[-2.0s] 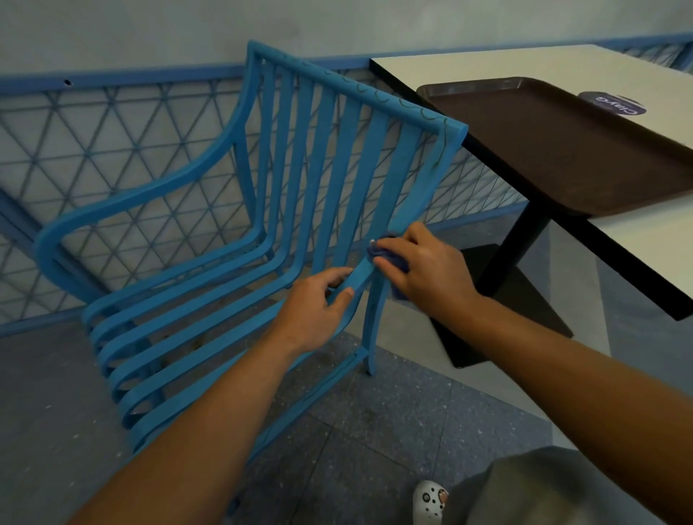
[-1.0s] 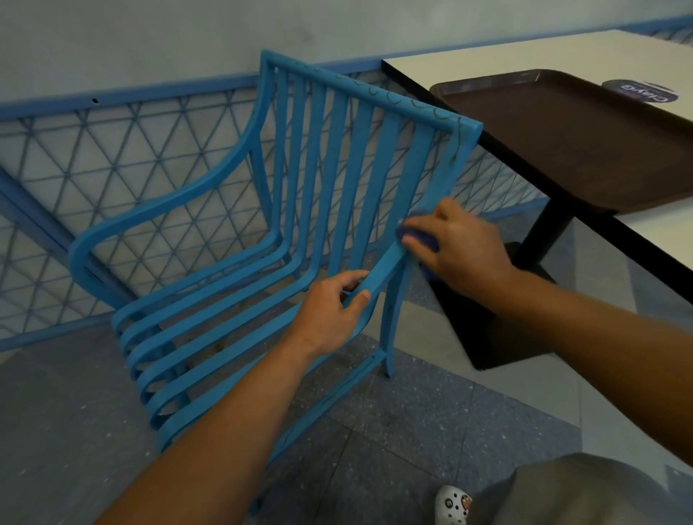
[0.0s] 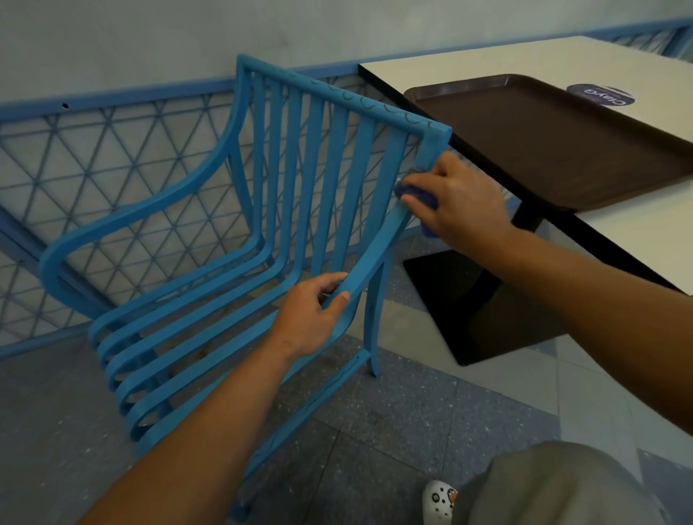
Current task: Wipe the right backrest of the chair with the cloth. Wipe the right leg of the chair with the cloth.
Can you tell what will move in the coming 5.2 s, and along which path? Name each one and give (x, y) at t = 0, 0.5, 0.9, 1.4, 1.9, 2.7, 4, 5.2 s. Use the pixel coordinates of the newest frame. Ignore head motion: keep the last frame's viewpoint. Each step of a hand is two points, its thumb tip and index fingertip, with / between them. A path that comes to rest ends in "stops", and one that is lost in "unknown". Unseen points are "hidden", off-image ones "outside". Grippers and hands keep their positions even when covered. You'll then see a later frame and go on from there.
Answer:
blue-purple cloth: (418, 198) (414, 195) (431, 125) (379, 238) (360, 269) (296, 357) (280, 370) (387, 349)
left hand: (346, 291)/(348, 272) (347, 291)/(346, 272) (347, 291)/(348, 271) (303, 317)/(307, 307) (250, 383)/(256, 362) (220, 390)/(224, 401) (211, 388)/(218, 404) (391, 343)/(373, 320)
right hand: (406, 195)/(407, 178) (406, 194)/(410, 179) (416, 115)/(424, 115) (376, 247)/(383, 236) (353, 266)/(356, 254) (284, 346)/(285, 334) (270, 357)/(271, 345) (387, 337)/(382, 331)

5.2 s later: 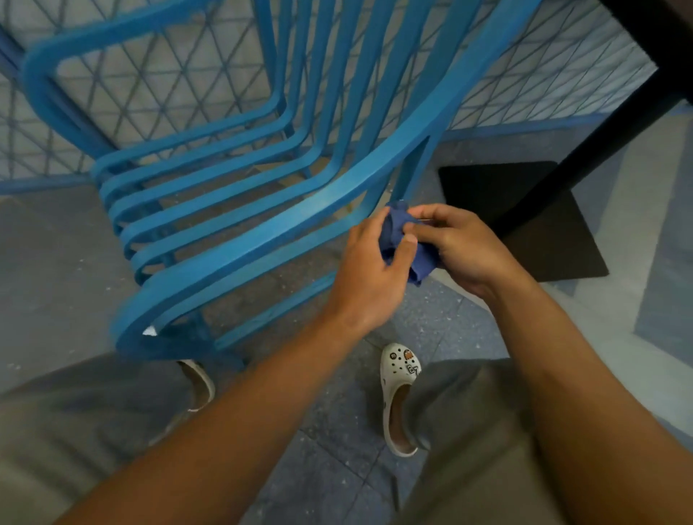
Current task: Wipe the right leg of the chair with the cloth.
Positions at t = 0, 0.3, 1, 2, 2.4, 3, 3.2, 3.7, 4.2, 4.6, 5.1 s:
blue-purple cloth: (407, 242) (404, 217) (393, 203) (414, 193) (411, 196) (420, 177) (405, 211) (398, 230) (396, 232) (398, 226) (402, 243)
left hand: (415, 235)/(399, 207) (411, 215)/(390, 188) (400, 197)/(385, 180) (414, 198)/(397, 167) (410, 203)/(397, 173) (418, 190)/(405, 159) (408, 215)/(392, 187) (393, 227)/(378, 205) (389, 231)/(391, 218) (397, 230)/(381, 203) (395, 249)/(384, 225)
right hand: (409, 231)/(405, 223) (436, 185)/(428, 186) (434, 148)/(426, 140) (435, 147)/(424, 144) (434, 148)/(422, 142) (434, 147)/(421, 143) (434, 146)/(425, 135) (436, 145)/(425, 137) (435, 145)/(425, 134) (435, 145)/(422, 142) (435, 150)/(423, 143)

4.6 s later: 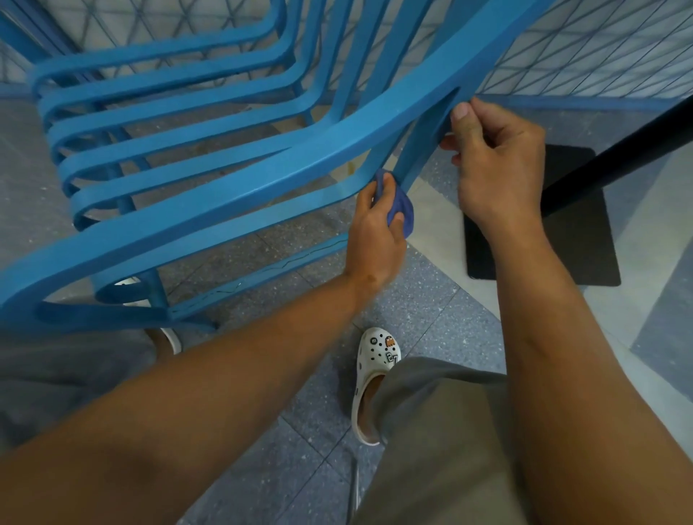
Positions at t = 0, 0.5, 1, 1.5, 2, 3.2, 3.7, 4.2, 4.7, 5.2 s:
blue-purple cloth: (398, 206) (399, 226) (382, 260) (365, 252) (378, 251) (360, 235) (348, 243) (345, 246) (349, 247) (357, 249)
left hand: (395, 211)/(381, 174) (390, 232)/(382, 200) (378, 265)/(375, 238) (352, 278)/(351, 237) (309, 291)/(317, 264) (266, 281)/(270, 256) (263, 281)/(268, 259) (257, 282)/(269, 261) (251, 284)/(257, 264) (245, 285)/(252, 263)
right hand: (463, 105)/(446, 98) (462, 112)/(447, 101) (391, 236)/(405, 257) (359, 242)/(361, 259) (384, 237)/(389, 257) (362, 233)/(367, 222) (347, 238)/(350, 230) (342, 243)/(347, 240) (351, 238)/(348, 246) (357, 247)/(359, 249)

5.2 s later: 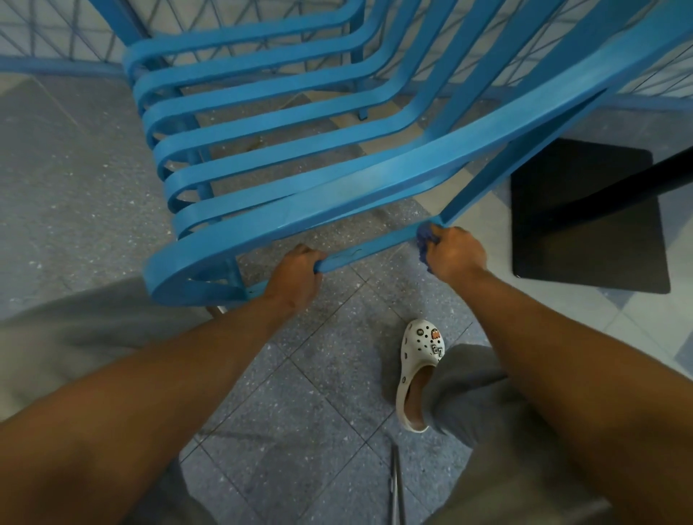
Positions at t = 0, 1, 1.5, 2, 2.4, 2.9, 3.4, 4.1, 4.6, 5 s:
blue-purple cloth: (426, 241) (351, 268) (349, 269) (346, 263) (368, 254) (376, 254) (387, 249) (352, 264) (319, 278) (288, 293)
left hand: (317, 270)/(324, 250) (313, 274)/(322, 257) (297, 280)/(303, 263) (296, 278)/(304, 260) (298, 279)/(302, 262) (291, 282)/(301, 267) (294, 287)/(303, 264) (300, 301)/(299, 267) (269, 320)/(253, 314) (227, 291)/(214, 290)
right hand: (427, 240)/(426, 241) (352, 269)/(354, 252) (354, 271)/(351, 262) (353, 271)/(346, 273) (375, 259)/(372, 257) (385, 253)/(379, 254) (392, 253)/(389, 252) (357, 258)/(356, 251) (319, 274)/(317, 263) (292, 291)/(293, 280)

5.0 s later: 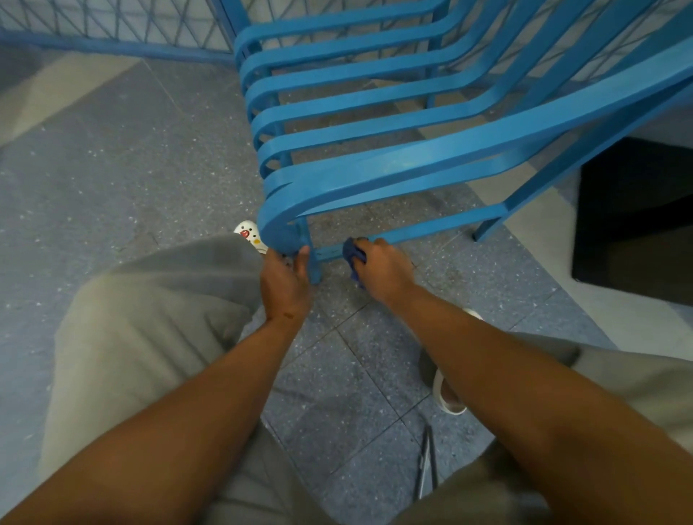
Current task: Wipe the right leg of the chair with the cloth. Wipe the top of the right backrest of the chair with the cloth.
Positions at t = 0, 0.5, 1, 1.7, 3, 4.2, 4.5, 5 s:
blue-purple cloth: (353, 258) (351, 247) (361, 247) (317, 260) (645, 184) (682, 110) (644, 142) (536, 261)
blue slatted armchair: (439, 87) (439, 87) (439, 87) (439, 87) (439, 87) (475, 66) (469, 80) (442, 120)
left hand: (305, 245)/(293, 245) (306, 245)/(295, 248) (305, 246)/(295, 249) (306, 246)/(292, 250) (563, 233)/(566, 208) (564, 119)/(558, 93) (514, 136)/(512, 106) (385, 165)/(378, 132)
right hand: (357, 256)/(358, 247) (351, 245)/(348, 250) (364, 243)/(361, 250) (318, 256)/(319, 255) (650, 180)/(654, 157) outside (670, 117)/(665, 107) (538, 244)/(544, 211)

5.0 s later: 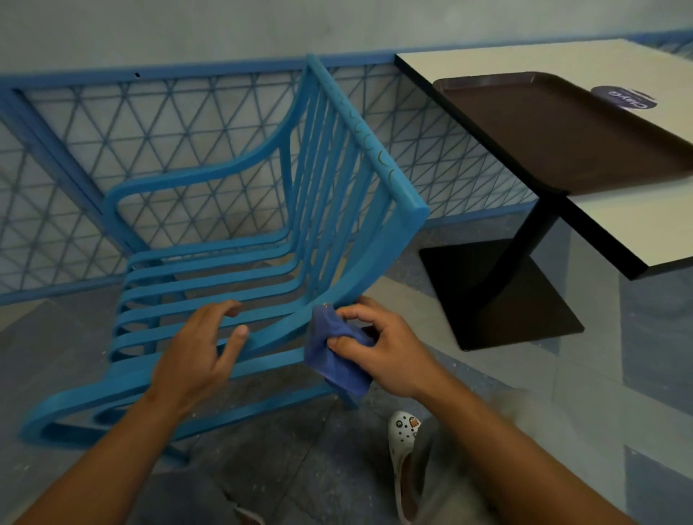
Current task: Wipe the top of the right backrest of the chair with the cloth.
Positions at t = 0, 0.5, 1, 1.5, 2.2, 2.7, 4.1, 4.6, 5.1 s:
blue-purple cloth: (336, 349) (379, 304) (363, 264) (388, 215) (380, 202) (380, 214) (401, 152) (389, 149) (379, 131)
blue slatted armchair: (284, 287) (272, 273) stops
left hand: (243, 326)/(240, 308) (335, 277)/(339, 256) (363, 225)/(366, 200) (389, 189)/(400, 165) (389, 175)/(404, 158) (392, 190)/(395, 175) (354, 270)/(358, 269) (360, 202)/(360, 193) (359, 204)/(364, 203)
right hand: (331, 339)/(328, 322) (378, 291)/(399, 279) (375, 271)/(349, 246) (432, 201)/(421, 188) (435, 219)/(425, 198) (437, 222)/(423, 198) (377, 155)/(370, 152) (369, 154)/(361, 152) (360, 139)/(372, 133)

